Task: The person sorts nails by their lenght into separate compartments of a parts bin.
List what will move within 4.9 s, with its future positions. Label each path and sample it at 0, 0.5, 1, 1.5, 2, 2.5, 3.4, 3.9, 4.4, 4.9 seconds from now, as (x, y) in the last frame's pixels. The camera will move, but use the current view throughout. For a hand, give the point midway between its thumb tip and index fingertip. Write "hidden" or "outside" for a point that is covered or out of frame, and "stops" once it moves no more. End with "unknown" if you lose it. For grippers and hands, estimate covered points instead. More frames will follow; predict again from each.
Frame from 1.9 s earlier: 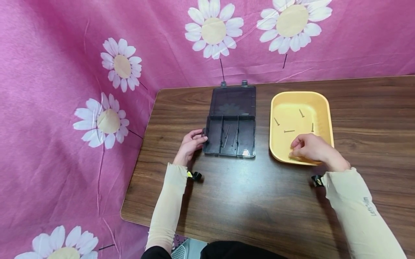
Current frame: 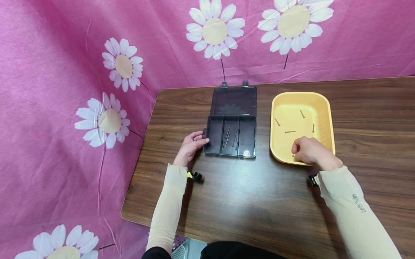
short metal nail: (293, 156) (293, 154) (293, 151) (293, 149) (294, 143) (295, 133) (284, 122) (264, 122) (252, 126) (248, 128)
right hand: (305, 157) (302, 158) (303, 154) (303, 149) (302, 143) (301, 134) (288, 119) (269, 119) (258, 121) (253, 125)

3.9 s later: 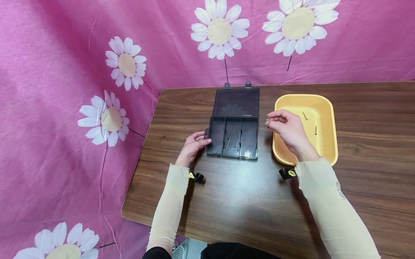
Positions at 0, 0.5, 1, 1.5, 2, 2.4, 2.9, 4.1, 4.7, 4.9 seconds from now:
short metal nail: (268, 123) (255, 127) (250, 129) (249, 131) (242, 136) stops
right hand: (273, 120) (261, 122) (256, 126) (255, 127) (256, 126) (258, 123) (275, 120) (297, 132) (296, 137) (297, 140)

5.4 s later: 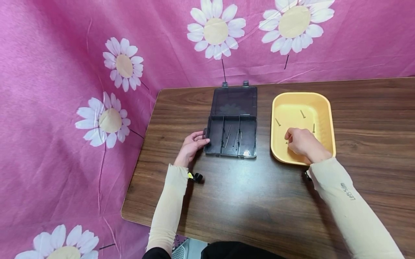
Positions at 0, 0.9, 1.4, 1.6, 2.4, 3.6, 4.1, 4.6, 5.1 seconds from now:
short metal nail: (289, 142) (291, 143) (293, 144) (295, 144) (299, 139) (301, 126) (299, 122) (294, 120) (279, 120)
right hand: (297, 142) (297, 147) (302, 146) (303, 146) (308, 140) (309, 124) (305, 120) (301, 116) (285, 116)

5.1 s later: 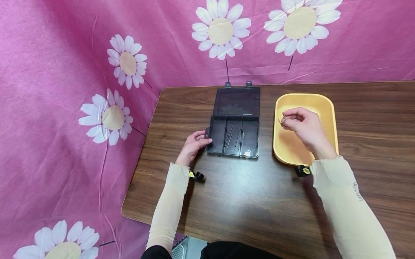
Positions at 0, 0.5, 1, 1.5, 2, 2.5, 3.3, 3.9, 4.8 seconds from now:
short metal nail: (283, 122) (268, 123) (260, 127) (256, 129) (256, 129) (256, 135) stops
right hand: (289, 117) (273, 119) (265, 124) (262, 125) (262, 125) (269, 119) (304, 101) (309, 111) (315, 119)

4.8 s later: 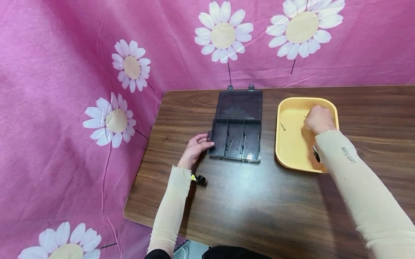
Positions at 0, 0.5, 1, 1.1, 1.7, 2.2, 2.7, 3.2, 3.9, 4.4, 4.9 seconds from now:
short metal nail: (307, 119) (305, 121) (304, 123) (304, 123) (303, 123) (306, 122) (304, 121) (306, 120) (305, 119) (299, 115) (294, 114)
right hand: (317, 122) (316, 124) (313, 128) (313, 128) (313, 128) (316, 126) (312, 123) (313, 121) (312, 120) (306, 117) (299, 115)

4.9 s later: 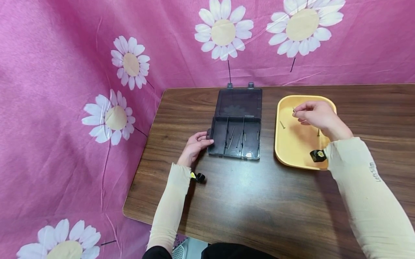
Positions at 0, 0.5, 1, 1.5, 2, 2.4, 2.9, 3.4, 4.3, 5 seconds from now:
short metal nail: (294, 112) (283, 114) (273, 118) (262, 124) (257, 128) (255, 129) (254, 132) (257, 130) (245, 138) (245, 138)
right hand: (299, 113) (289, 114) (279, 118) (268, 123) (262, 128) (261, 131) (261, 131) (264, 129) (288, 114) (293, 116)

